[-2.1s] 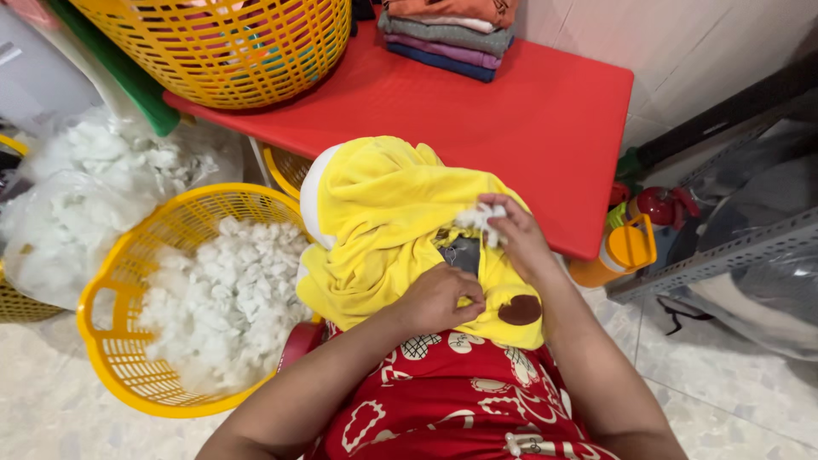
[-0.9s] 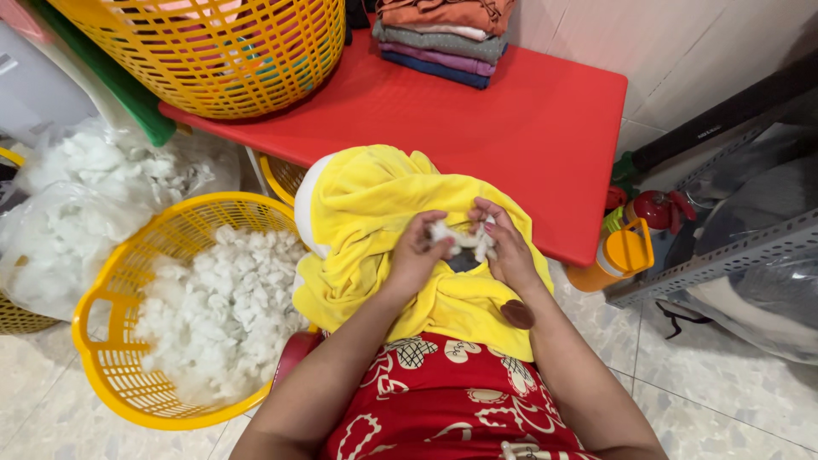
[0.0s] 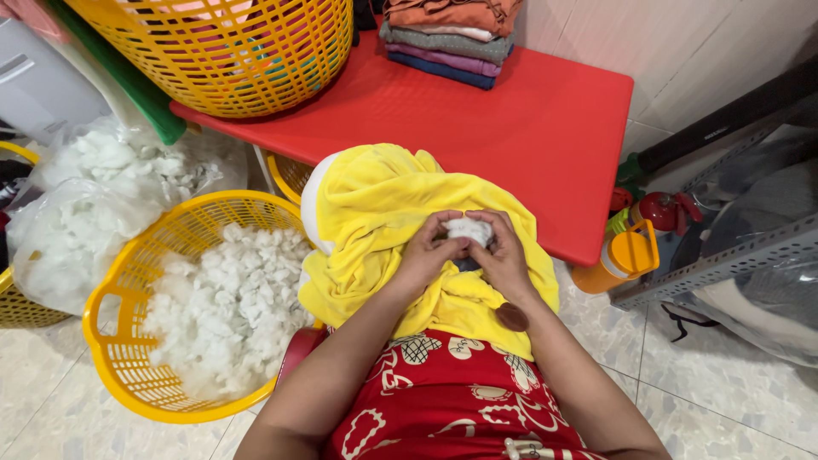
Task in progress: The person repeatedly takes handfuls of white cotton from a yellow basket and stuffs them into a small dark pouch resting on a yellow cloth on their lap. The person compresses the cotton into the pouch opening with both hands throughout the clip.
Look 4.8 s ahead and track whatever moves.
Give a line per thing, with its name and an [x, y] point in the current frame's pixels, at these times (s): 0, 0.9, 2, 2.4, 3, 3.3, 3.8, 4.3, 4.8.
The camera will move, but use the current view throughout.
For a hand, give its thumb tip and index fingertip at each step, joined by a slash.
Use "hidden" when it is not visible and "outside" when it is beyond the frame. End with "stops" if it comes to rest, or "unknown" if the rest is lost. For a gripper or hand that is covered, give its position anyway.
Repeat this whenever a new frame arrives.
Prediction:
white cotton clump: [468, 231] [464, 236] [436, 226] [234, 226] hidden hidden hidden hidden hidden
tiny white cotton tuft: hidden hidden hidden [438, 238] [438, 238] [438, 238] [445, 225] [202, 237] hidden
left hand: [462, 243]/[459, 219] [440, 237]/[442, 231] [444, 232]/[435, 213] [243, 226]/[223, 221] [322, 227]/[317, 210] [441, 250]/[440, 243] [452, 232]/[449, 231] [218, 237]/[218, 240] [264, 256]/[252, 243]
right hand: [469, 245]/[468, 214] [477, 235]/[479, 229] [485, 243]/[473, 197] [475, 245]/[462, 211] [467, 286]/[468, 285] [472, 305]/[469, 301] [480, 295]/[474, 293] [485, 287]/[479, 286] [478, 273]/[472, 261]

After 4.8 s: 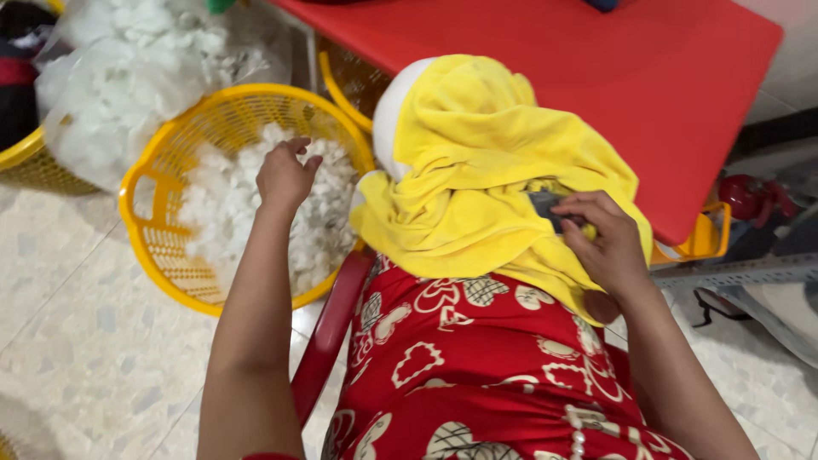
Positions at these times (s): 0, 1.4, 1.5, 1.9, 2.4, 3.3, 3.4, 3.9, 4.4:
yellow plush cloth: [492, 181] [500, 181] [505, 181] [519, 156] [516, 163] [511, 162] stops
small dark gray pouch: [551, 208] [534, 225] [537, 231] [545, 188] [557, 182] [547, 198] [546, 195] [549, 186] [542, 190]
white cotton clump: hidden hidden hidden hidden hidden [545, 185] [545, 185] [553, 168] [549, 173]
left hand: [317, 162]/[305, 144] [508, 254]/[511, 201] [510, 256]/[511, 219] [511, 204]/[531, 168] [532, 190]/[547, 146] [532, 204]/[522, 195] [534, 194]/[524, 186] [538, 189]/[542, 144] [531, 180]/[530, 165]
right hand: [563, 225]/[558, 211] [539, 248]/[540, 208] [540, 254]/[540, 211] [544, 213]/[561, 168] [562, 196]/[573, 158] [556, 190]/[568, 182] [556, 192]/[566, 184] [555, 188]/[566, 154] [548, 188]/[557, 162]

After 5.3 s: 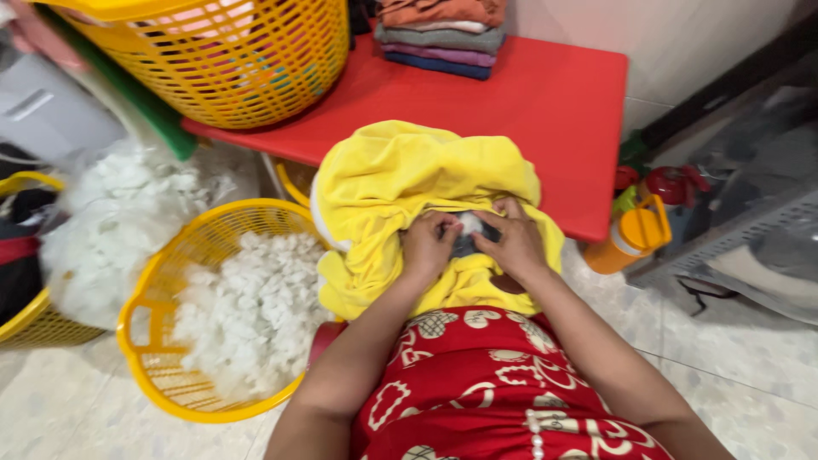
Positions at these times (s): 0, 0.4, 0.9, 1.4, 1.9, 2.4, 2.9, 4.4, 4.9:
small dark gray pouch: [468, 238] [470, 235] [459, 241] [454, 245] [454, 249] [454, 249] hidden [465, 241] [453, 239]
white cotton clump: [469, 224] [464, 222] [431, 214] [455, 231] [452, 239] [455, 233] [383, 229] hidden hidden
left hand: [463, 225]/[457, 221] [468, 227]/[459, 222] [424, 220]/[425, 217] [449, 240]/[449, 234] [442, 237]/[443, 234] [439, 237]/[436, 227] [379, 238]/[380, 217] [454, 242]/[456, 221] [447, 250]/[439, 216]
right hand: [475, 241]/[477, 214] [474, 241]/[475, 213] [470, 239]/[474, 218] [459, 248]/[466, 225] [463, 256]/[466, 240] [485, 242]/[487, 231] [396, 243]/[395, 227] [468, 233]/[464, 215] [450, 225]/[449, 209]

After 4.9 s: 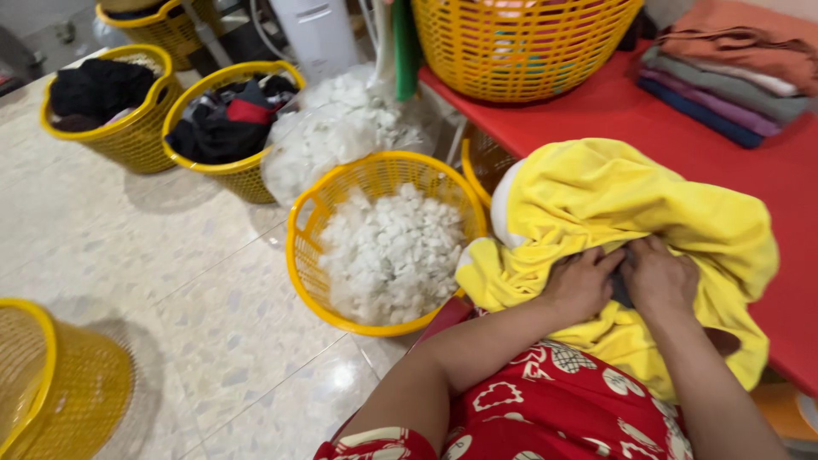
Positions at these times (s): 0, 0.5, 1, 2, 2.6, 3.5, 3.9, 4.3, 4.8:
small dark gray pouch: [622, 281] [628, 279] [635, 286] [633, 290] [637, 288] [649, 289] [656, 292] stops
white cotton clump: hidden [631, 259] [634, 265] [628, 267] [631, 263] [619, 260] [628, 273] [629, 281] [611, 265]
left hand: [611, 288]/[622, 251] [619, 284]/[624, 248] [628, 274]/[627, 260] [614, 271]/[620, 272] [612, 268]/[617, 261] [611, 262]/[610, 253] [612, 280]/[616, 267] [610, 275]/[609, 269] [597, 263]/[600, 251]
right hand: [625, 266]/[632, 249] [633, 271]/[635, 264] [637, 275]/[640, 260] [629, 292]/[645, 255] [631, 286]/[654, 254] [630, 289]/[647, 250] [629, 291]/[634, 265] [641, 296]/[648, 287] [711, 295]/[704, 282]

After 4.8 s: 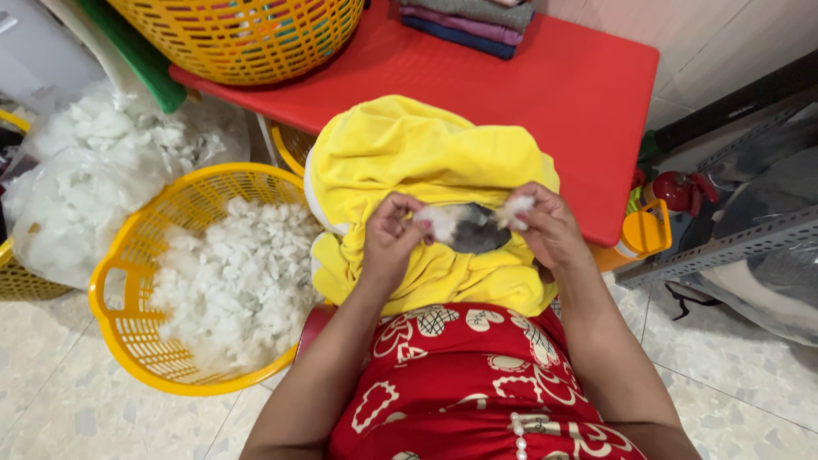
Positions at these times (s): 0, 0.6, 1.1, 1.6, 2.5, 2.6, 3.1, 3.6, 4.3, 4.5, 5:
small dark gray pouch: [477, 229] [448, 234] [467, 229] [467, 229] [467, 229] [467, 229] [475, 217] [463, 205] [454, 224] [458, 224] [465, 225]
white cotton clump: hidden [446, 207] [488, 211] [508, 217] hidden hidden hidden hidden hidden hidden hidden
left hand: [426, 227]/[422, 215] [431, 231]/[427, 221] [428, 231]/[433, 217] [426, 227]/[432, 212] [243, 291]/[224, 288] [243, 290]/[223, 284] [447, 230]/[445, 222] [461, 197]/[422, 173] [437, 205]/[447, 193] [439, 202]/[439, 190] [438, 207]/[448, 195]
right hand: [517, 214]/[510, 204] [445, 221]/[449, 195] [483, 213]/[482, 204] [514, 214]/[508, 205] [257, 256]/[263, 221] [296, 241]/[287, 227] [487, 202]/[480, 186] [478, 204]/[468, 178] [449, 220]/[458, 192] [459, 210]/[462, 192] [477, 226]/[469, 215]

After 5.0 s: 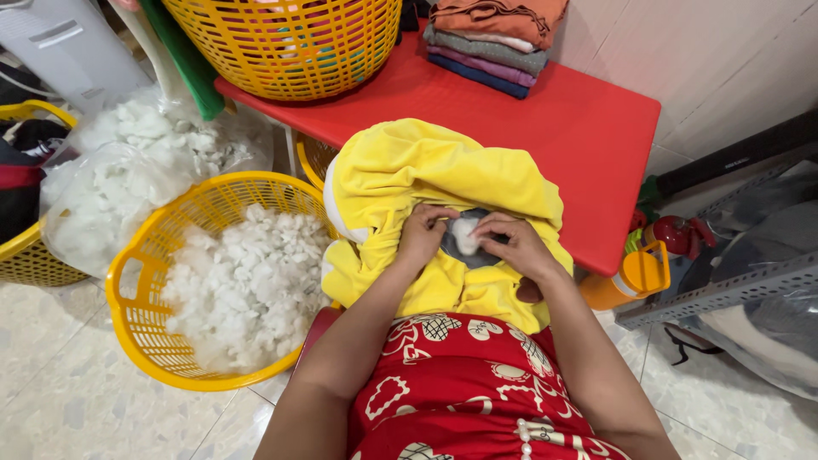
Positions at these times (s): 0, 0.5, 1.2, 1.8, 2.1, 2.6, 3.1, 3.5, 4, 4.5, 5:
small dark gray pouch: [470, 243] [480, 248] [481, 246] [488, 244] [488, 244] [488, 244] [477, 241] [476, 244] [469, 254] [469, 247] [475, 247]
white cotton clump: [465, 234] [474, 228] [470, 220] [472, 233] [476, 232] [396, 223] hidden hidden hidden hidden hidden
small white cotton tuft: hidden hidden hidden hidden hidden [470, 224] [470, 224] [472, 227] [461, 235] [473, 238] [374, 194]
left hand: [445, 226]/[455, 216] [465, 235]/[466, 221] [451, 220]/[455, 208] [459, 252]/[457, 223] [455, 244]/[455, 223] [398, 223]/[396, 209] [295, 236]/[279, 224] [453, 240]/[454, 228] [459, 250]/[450, 229] [463, 243]/[463, 231] [372, 202]/[369, 197]
right hand: [481, 246]/[474, 234] [495, 248]/[488, 220] [492, 242]/[494, 212] [495, 231]/[493, 227] [510, 228]/[509, 224] [464, 249]/[457, 235] [493, 239]/[490, 224] [475, 244]/[484, 217] [471, 243]/[472, 231] [471, 257]/[469, 223] [476, 259]/[480, 234]

